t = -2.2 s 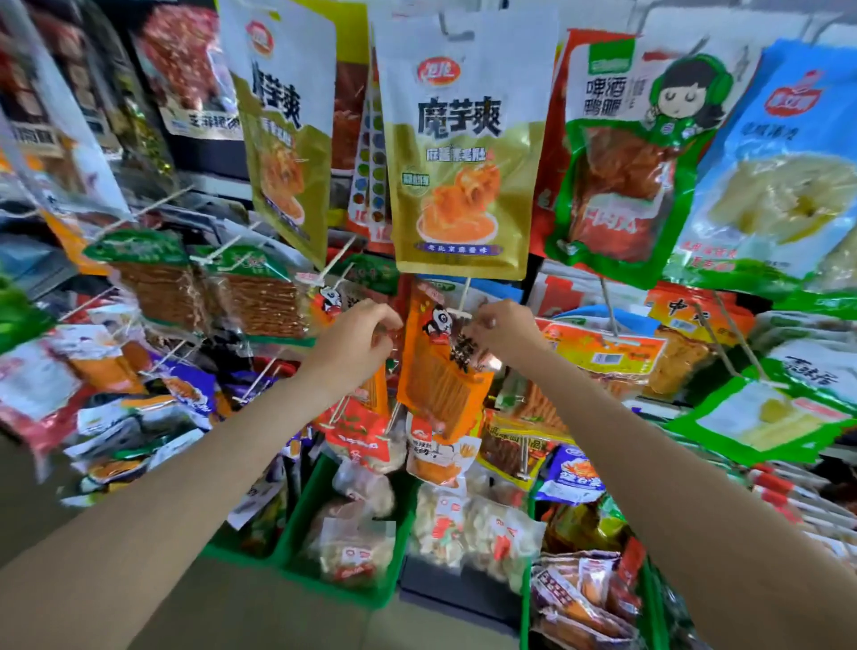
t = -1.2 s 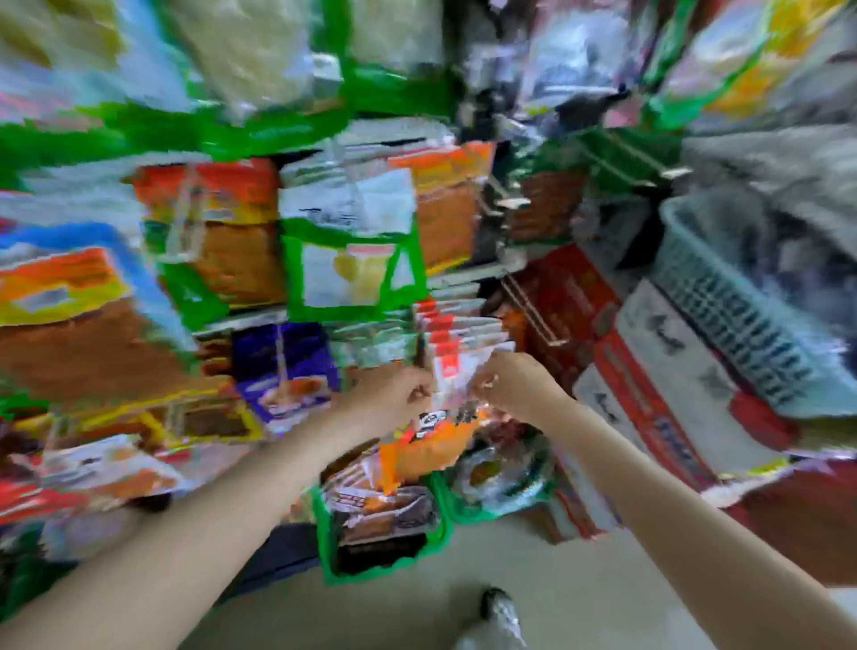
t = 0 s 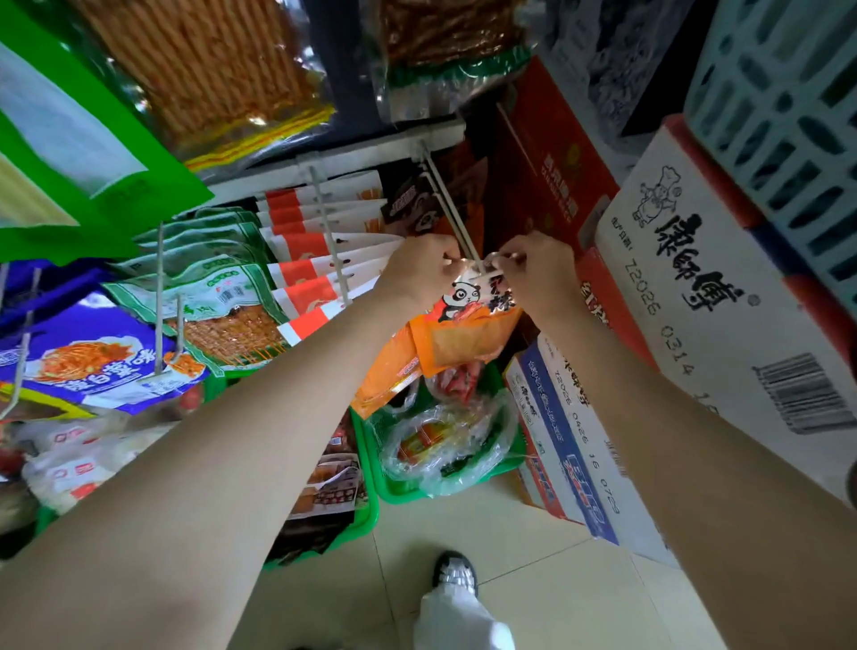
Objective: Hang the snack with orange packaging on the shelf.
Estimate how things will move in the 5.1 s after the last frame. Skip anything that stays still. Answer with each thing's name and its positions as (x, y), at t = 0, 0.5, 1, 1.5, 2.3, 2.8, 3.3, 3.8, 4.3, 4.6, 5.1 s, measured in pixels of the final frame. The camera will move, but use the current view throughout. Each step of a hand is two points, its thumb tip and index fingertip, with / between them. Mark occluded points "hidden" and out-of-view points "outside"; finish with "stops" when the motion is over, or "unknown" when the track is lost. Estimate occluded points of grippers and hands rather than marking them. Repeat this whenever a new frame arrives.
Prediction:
orange panda snack packet: (466, 319) (454, 277) (423, 237) stops
orange panda snack packet: hidden hidden hidden hidden hidden hidden (434, 514) (451, 349) (469, 312) (479, 316) (478, 305)
left hand: (460, 260)/(456, 270) (429, 259)/(428, 213) (191, 315)/(183, 250) unknown
right hand: (499, 252)/(495, 253) (501, 235)/(488, 214) (253, 294)/(181, 271) unknown

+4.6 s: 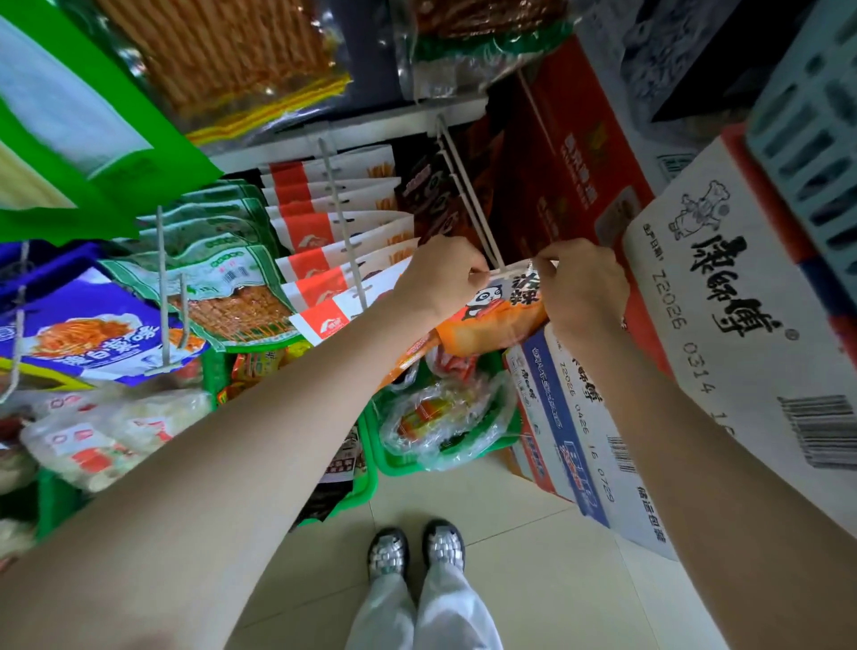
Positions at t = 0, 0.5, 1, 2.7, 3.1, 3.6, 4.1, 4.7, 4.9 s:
orange panda snack packet: (493, 311) (493, 300) (477, 254) hidden hidden hidden (472, 243) stops
white and orange snack pouch: outside outside outside outside outside outside (274, 484) (390, 353) (388, 346)
left hand: (483, 267)/(482, 271) (469, 254)/(471, 273) (445, 258)/(450, 191) outside outside outside (116, 501)/(140, 506) (341, 317)/(345, 315) (345, 294)/(349, 293)
right hand: (553, 257)/(537, 255) (540, 245)/(532, 246) (513, 264)/(506, 209) outside outside outside (173, 503)/(230, 471) (381, 301)/(405, 306) (384, 282)/(402, 280)

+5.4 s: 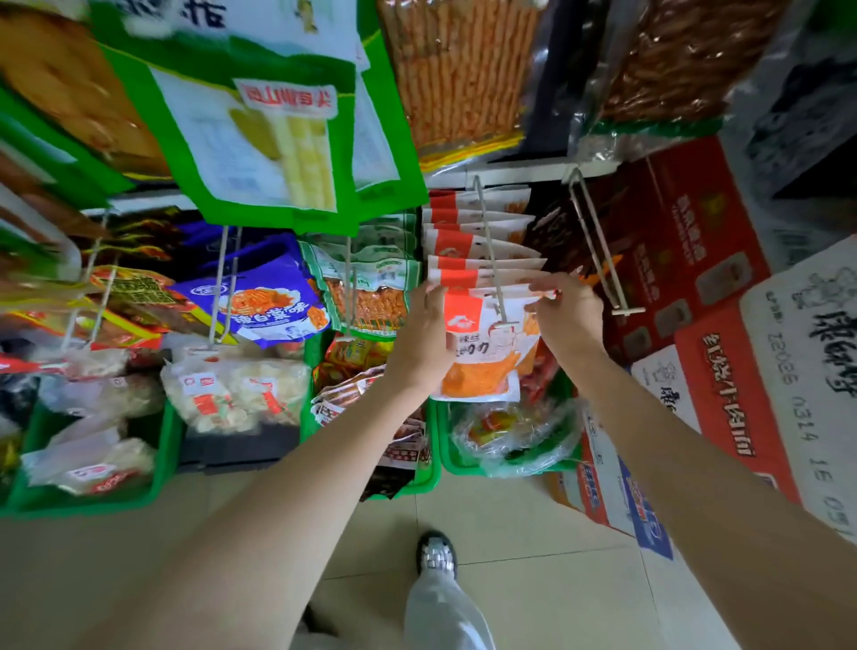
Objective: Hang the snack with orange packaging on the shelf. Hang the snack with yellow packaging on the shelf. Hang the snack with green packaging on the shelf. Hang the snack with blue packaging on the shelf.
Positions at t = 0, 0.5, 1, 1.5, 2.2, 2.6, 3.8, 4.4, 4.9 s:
white and orange snack pouch: (485, 344) (499, 333) stops
left hand: (444, 329)/(446, 281) (230, 370)/(247, 322) outside outside outside unknown
right hand: (550, 298)/(531, 285) (297, 353)/(287, 350) outside outside outside unknown

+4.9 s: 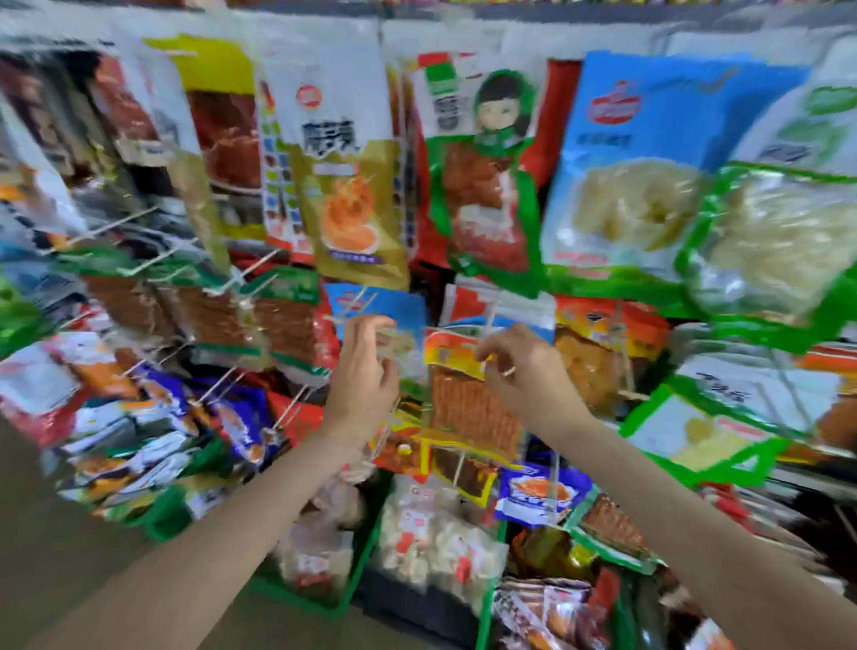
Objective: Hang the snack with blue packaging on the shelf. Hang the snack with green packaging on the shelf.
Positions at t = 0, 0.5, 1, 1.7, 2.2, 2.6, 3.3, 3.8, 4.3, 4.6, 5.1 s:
blue pork skin pouch: (386, 335) (386, 335) (373, 339) (358, 411) (537, 349) (765, 316) (653, 211) (665, 193) stops
green duck leg pouch with cartoon girl: (482, 174) (482, 174) (482, 174) (482, 174) (482, 174) (482, 174) (482, 174) (482, 174) (475, 176) (454, 246) (712, 293)
left hand: (388, 352)/(391, 325) (307, 325)/(320, 303) (340, 307)/(353, 279) (333, 306)/(349, 306) (499, 280)/(505, 275) (817, 197)/(819, 199) (717, 37)/(678, 57) (554, 183)/(577, 120) (353, 177)/(363, 135) (343, 130)/(348, 89) (731, 72)/(718, 23)
right hand: (493, 359)/(482, 356) (453, 334)/(462, 337) (391, 337)/(392, 337) (362, 320)/(351, 333) (577, 261)/(578, 261) outside (752, 39)/(749, 71) (689, 161)/(655, 166) (486, 128)/(505, 133) (507, 71)/(516, 98) (854, 48)/(851, 129)

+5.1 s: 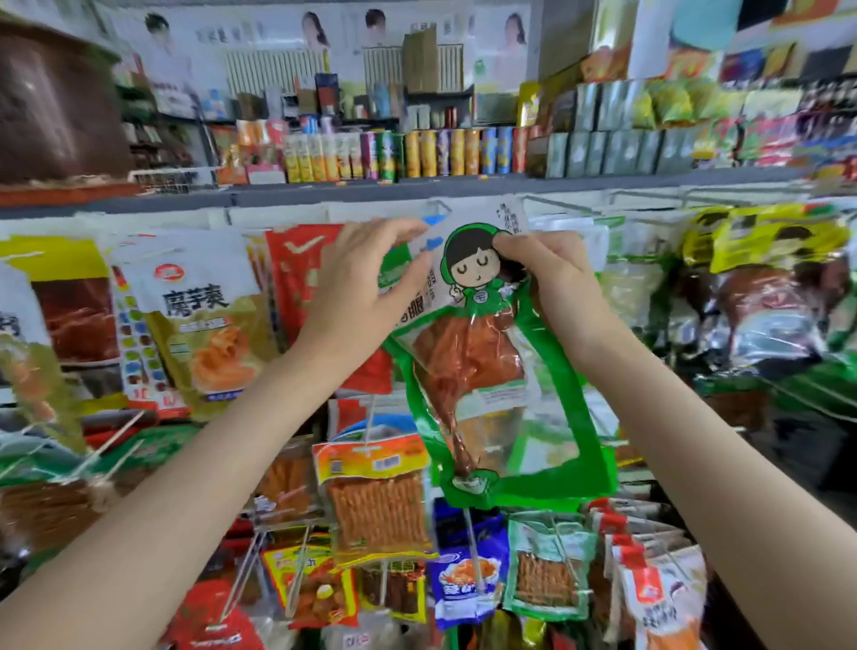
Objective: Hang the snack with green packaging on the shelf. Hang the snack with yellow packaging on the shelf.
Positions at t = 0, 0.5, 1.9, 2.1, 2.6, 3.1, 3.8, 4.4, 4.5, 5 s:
green duck leg pouch with cartoon girl: (489, 362) outside outside stops
yellow-topped packet of spicy sticks: (378, 501) (378, 501) (378, 501) (378, 501) (378, 501) (378, 501) (378, 501) (360, 495) (356, 501) (380, 484)
left hand: (438, 253)/(430, 225) (810, 264)/(826, 257) (837, 338)/(837, 303) (700, 373)/(690, 345) (361, 527)/(359, 469) (261, 548)/(273, 504) (256, 493)/(276, 479) (190, 529)/(217, 521) (195, 527)/(221, 518) (147, 494)/(177, 482)
right hand: (486, 238)/(498, 273) outside outside (767, 304)/(737, 299) (423, 515)/(403, 494) (397, 477)/(391, 465) (403, 439)/(386, 425) (376, 454)/(364, 444) (344, 455)/(333, 451) (282, 446)/(278, 422)

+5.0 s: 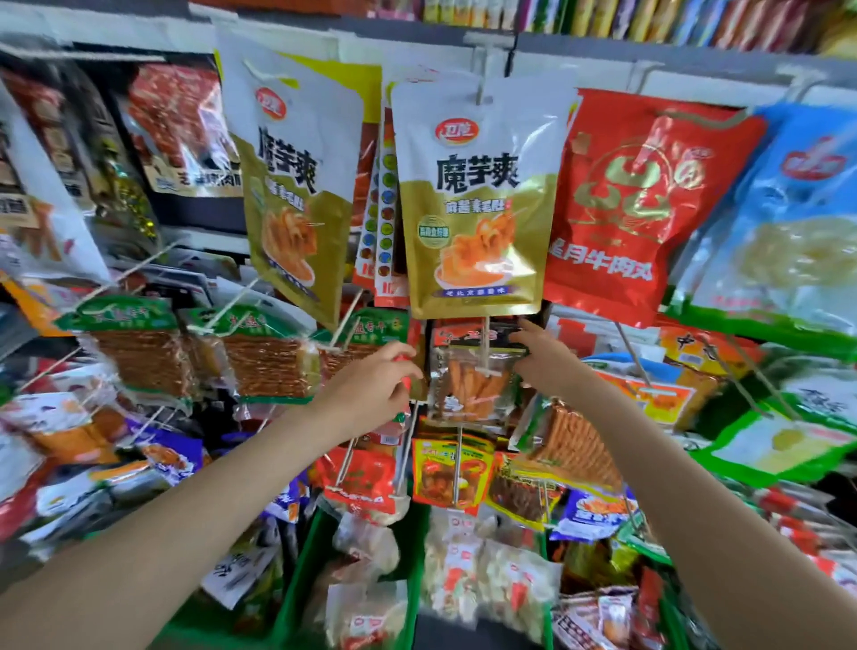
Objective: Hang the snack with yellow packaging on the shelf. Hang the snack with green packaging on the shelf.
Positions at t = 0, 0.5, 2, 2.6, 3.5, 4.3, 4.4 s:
green-topped packet of brown strips: (364, 351) (364, 351) outside outside outside outside outside
left hand: (405, 383)/(423, 375) (364, 391)/(384, 378) (834, 563)/(826, 594) outside outside outside outside
right hand: (521, 362)/(505, 333) (412, 337)/(386, 310) outside outside outside outside outside

